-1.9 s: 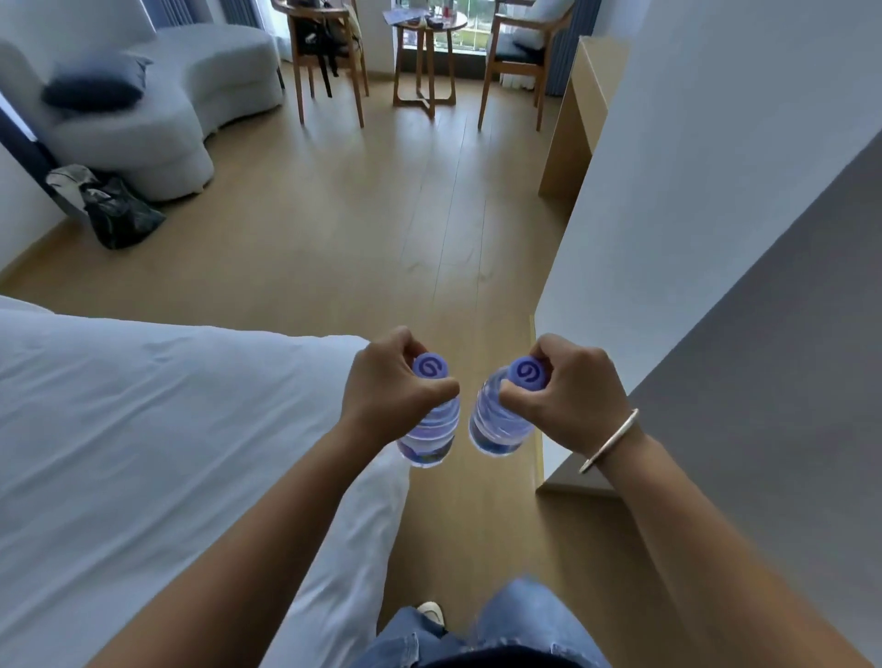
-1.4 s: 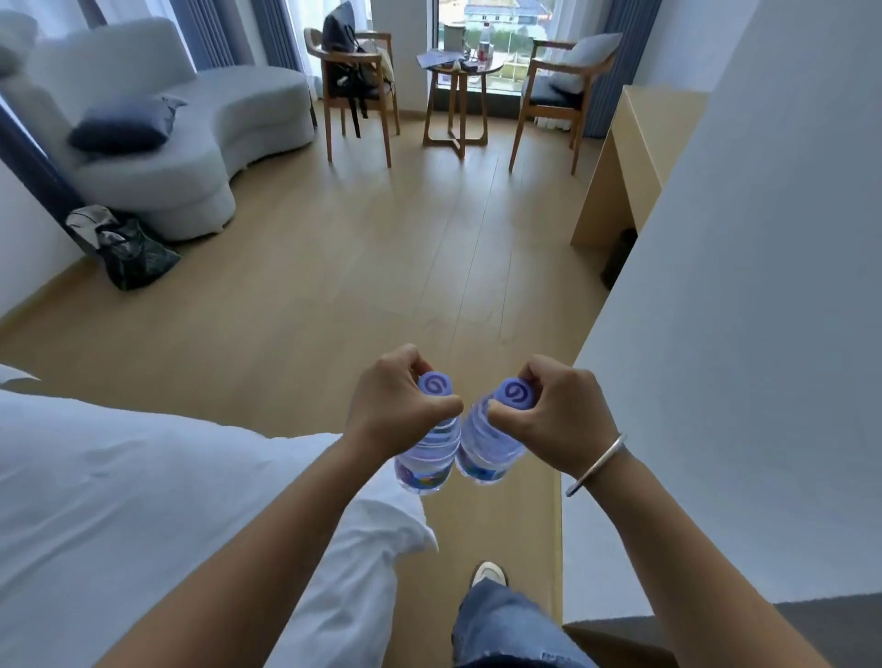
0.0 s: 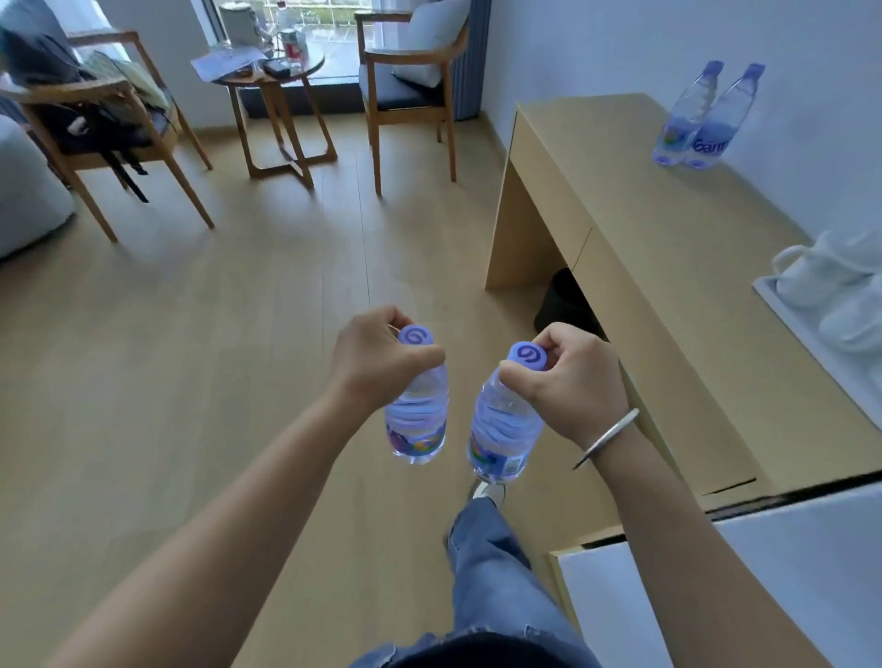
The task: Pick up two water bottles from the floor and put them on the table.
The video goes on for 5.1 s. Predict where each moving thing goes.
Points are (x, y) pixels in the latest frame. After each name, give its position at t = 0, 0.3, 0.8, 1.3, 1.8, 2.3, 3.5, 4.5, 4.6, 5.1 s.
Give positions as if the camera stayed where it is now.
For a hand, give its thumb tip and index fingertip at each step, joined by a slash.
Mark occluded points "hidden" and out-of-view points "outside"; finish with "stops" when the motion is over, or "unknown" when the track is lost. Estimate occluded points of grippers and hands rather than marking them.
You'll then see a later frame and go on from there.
clear water bottle with purple cap: (416, 402) (472, 257) (582, 161) (672, 117) (708, 108) (710, 112) hidden hidden hidden hidden
clear water bottle with purple cap: (506, 419) (536, 257) (659, 175) (720, 132) (749, 117) (750, 120) hidden hidden hidden hidden
left hand: (436, 353)/(416, 347) (488, 235)/(474, 222) (601, 143)/(593, 126) (695, 108)/(688, 101) (720, 109)/(725, 100) (725, 110)/(726, 105) (629, 508)/(651, 527) outside outside unknown
right hand: (506, 361)/(540, 367) (539, 227)/(563, 232) (663, 144)/(681, 152) (736, 116)/(755, 114) (773, 91)/(784, 100) (759, 105)/(782, 120) (610, 561)/(586, 565) outside outside unknown

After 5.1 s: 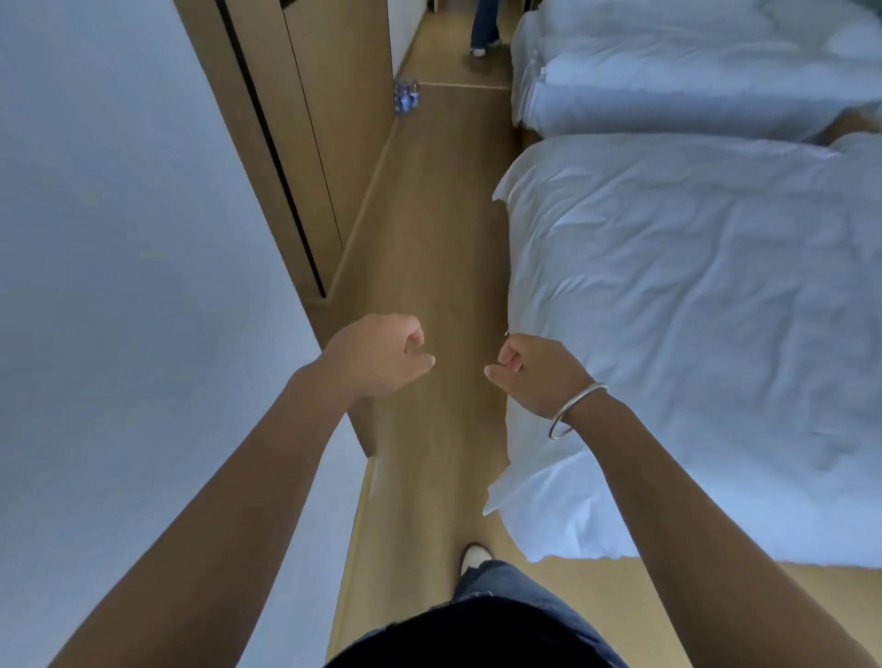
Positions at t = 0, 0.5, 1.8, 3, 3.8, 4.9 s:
left hand: (432, 350)/(421, 342) (448, 230)/(437, 232) (457, 73)/(451, 76) (432, 11)/(428, 15) outside outside
right hand: (488, 361)/(503, 365) (494, 235)/(503, 237) (482, 87)/(485, 91) (448, 16)/(452, 21) outside outside

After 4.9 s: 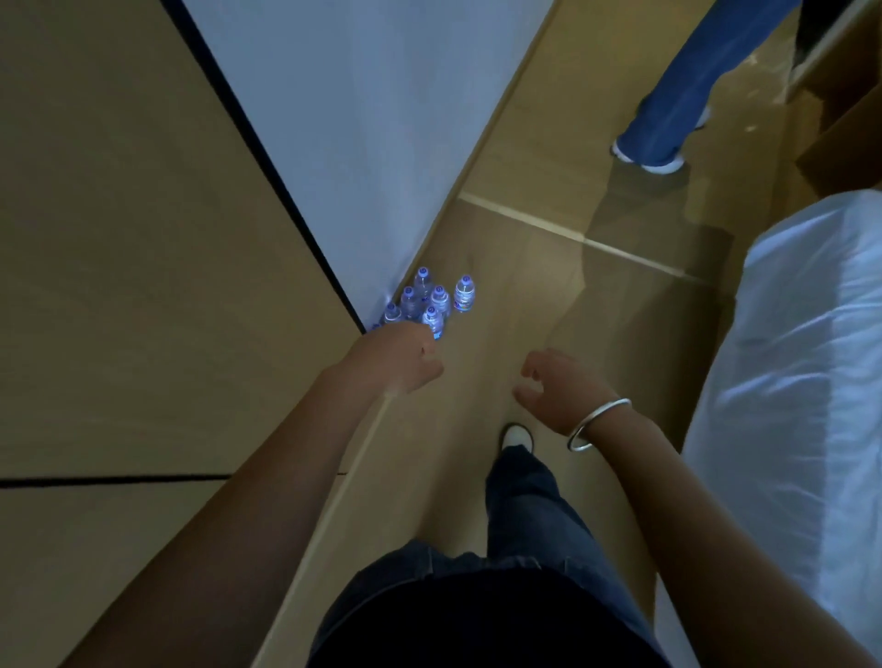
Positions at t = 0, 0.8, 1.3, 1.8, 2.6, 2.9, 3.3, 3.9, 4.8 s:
clear water bottle with purple cap: (433, 321) (433, 321) (433, 321) (433, 321) (440, 314) (440, 301) (427, 299) outside outside
clear water bottle with purple cap: (464, 292) (464, 292) (464, 292) (464, 292) (466, 300) (466, 284) (448, 269) (398, 579) outside
left hand: (436, 365)/(416, 370) (446, 265)/(434, 267) (449, 304)/(429, 309) (443, 328)/(421, 326) (450, 311)/(438, 310) (453, 289)/(436, 299) (442, 281)/(410, 294) outside outside
right hand: (515, 383)/(524, 368) (516, 235)/(521, 240) (481, 281)/(485, 282) (465, 305)/(472, 285) (463, 302)/(458, 290) (465, 285)/(456, 273) (450, 273)/(432, 259) (411, 619)/(375, 578) outside

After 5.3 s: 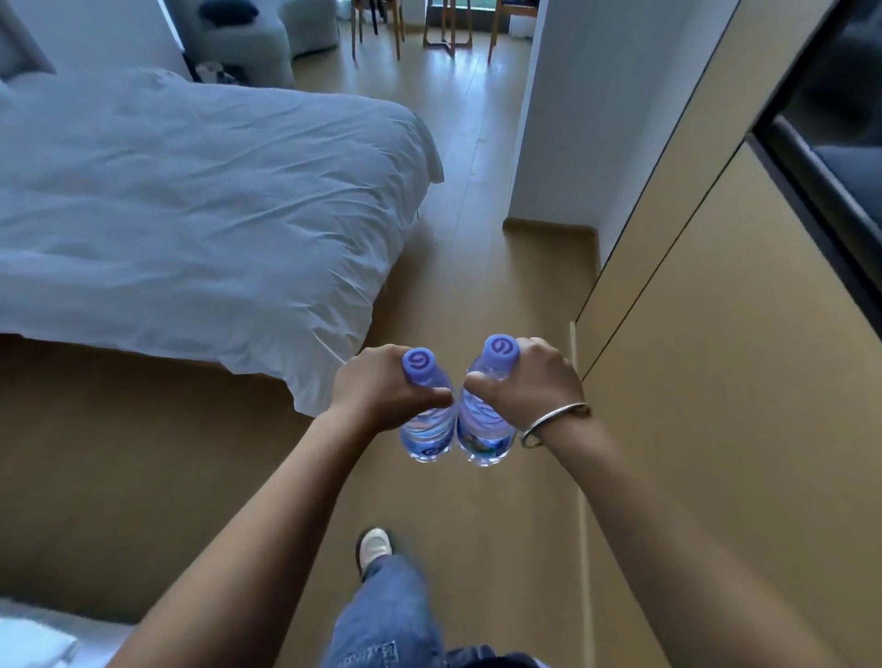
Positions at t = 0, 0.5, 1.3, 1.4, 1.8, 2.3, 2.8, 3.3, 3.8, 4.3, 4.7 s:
clear water bottle with purple cap: (426, 409) (379, 238) (442, 123) (450, 112) (453, 85) (442, 44) (451, 27) (463, 6) outside outside outside
clear water bottle with purple cap: (488, 405) (420, 239) (472, 120) (478, 106) (480, 78) (462, 38) (469, 24) (482, 2) outside outside outside
left hand: (450, 389)/(424, 385) (401, 226)/(381, 223) (455, 116)/(439, 114) (464, 101)/(449, 104) (465, 75)/(452, 77) (452, 35)/(443, 37) (458, 23)/(448, 19) (471, 2)/outside outside outside outside
right hand: (467, 373)/(500, 373) (412, 215)/(435, 226) (463, 109)/(479, 112) (469, 94)/(484, 101) (474, 70)/(487, 71) (457, 33)/(468, 31) (465, 19)/(475, 18) outside outside outside outside

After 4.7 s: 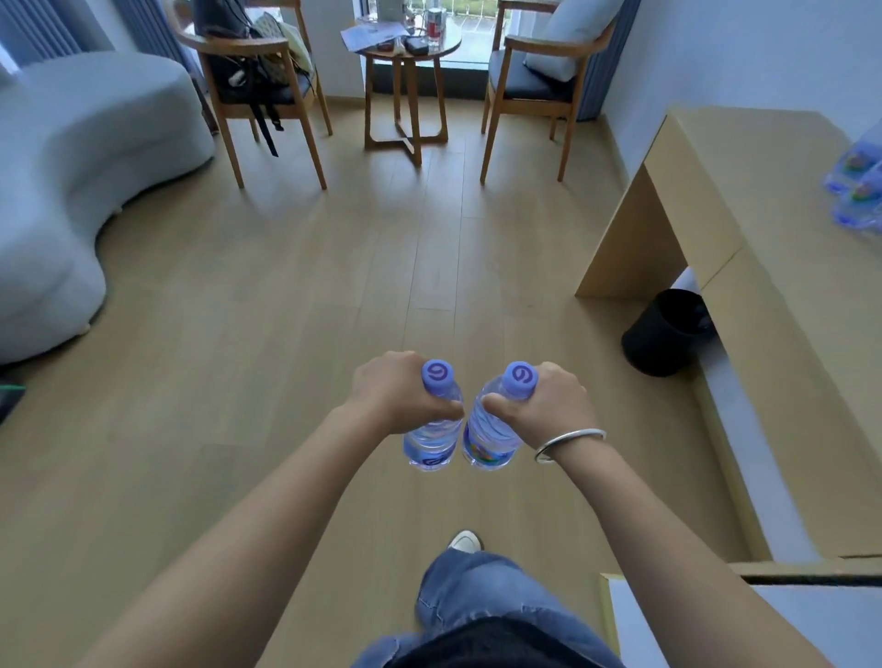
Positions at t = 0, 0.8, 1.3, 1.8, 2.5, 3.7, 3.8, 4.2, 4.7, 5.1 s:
clear water bottle with purple cap: (433, 419) (566, 224) (659, 157) (742, 125) (824, 102) (861, 117) (861, 117) (861, 117) hidden hidden
clear water bottle with purple cap: (498, 419) (617, 227) (713, 174) (811, 114) outside outside outside outside hidden hidden
left hand: (459, 404)/(425, 400) (589, 214)/(563, 200) (678, 147)/(661, 133) (765, 109)/(757, 107) (841, 85)/(846, 86) (833, 138)/(825, 129) (834, 142)/(830, 143) (807, 184)/(807, 194) (705, 255)/(716, 264) (714, 369)/(720, 384)
right hand: (488, 391)/(526, 406) (614, 207)/(645, 213) (724, 162)/(752, 161) (818, 100)/(843, 103) outside (855, 131)/(841, 131) (845, 147)/(830, 152) (783, 213)/(770, 224) (645, 272)/(638, 288) (622, 359)/(625, 378)

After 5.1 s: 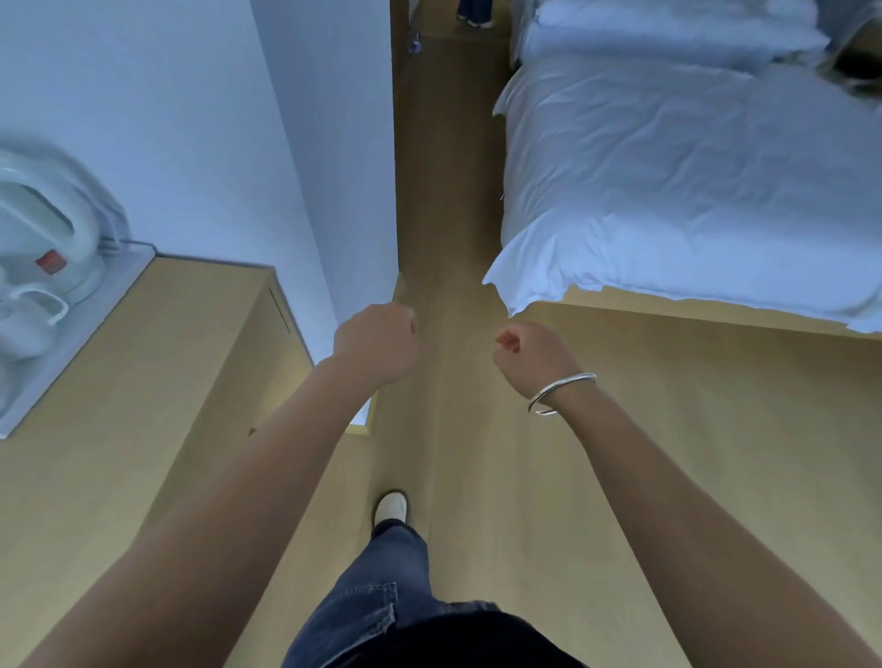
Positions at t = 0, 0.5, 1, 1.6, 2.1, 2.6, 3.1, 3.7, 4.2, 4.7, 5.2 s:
left hand: (418, 334)/(407, 335) (428, 221)/(418, 226) (482, 148)/(469, 153) (504, 99)/(494, 104) (476, 41)/(468, 46) (467, 31)/(459, 38) (487, 11)/(480, 13) outside outside outside outside
right hand: (503, 348)/(494, 345) (482, 252)/(486, 256) (520, 175)/(522, 182) (535, 120)/(537, 128) (503, 61)/(505, 69) (493, 47)/(494, 55) (511, 19)/(512, 27) outside/(501, 6) outside outside outside

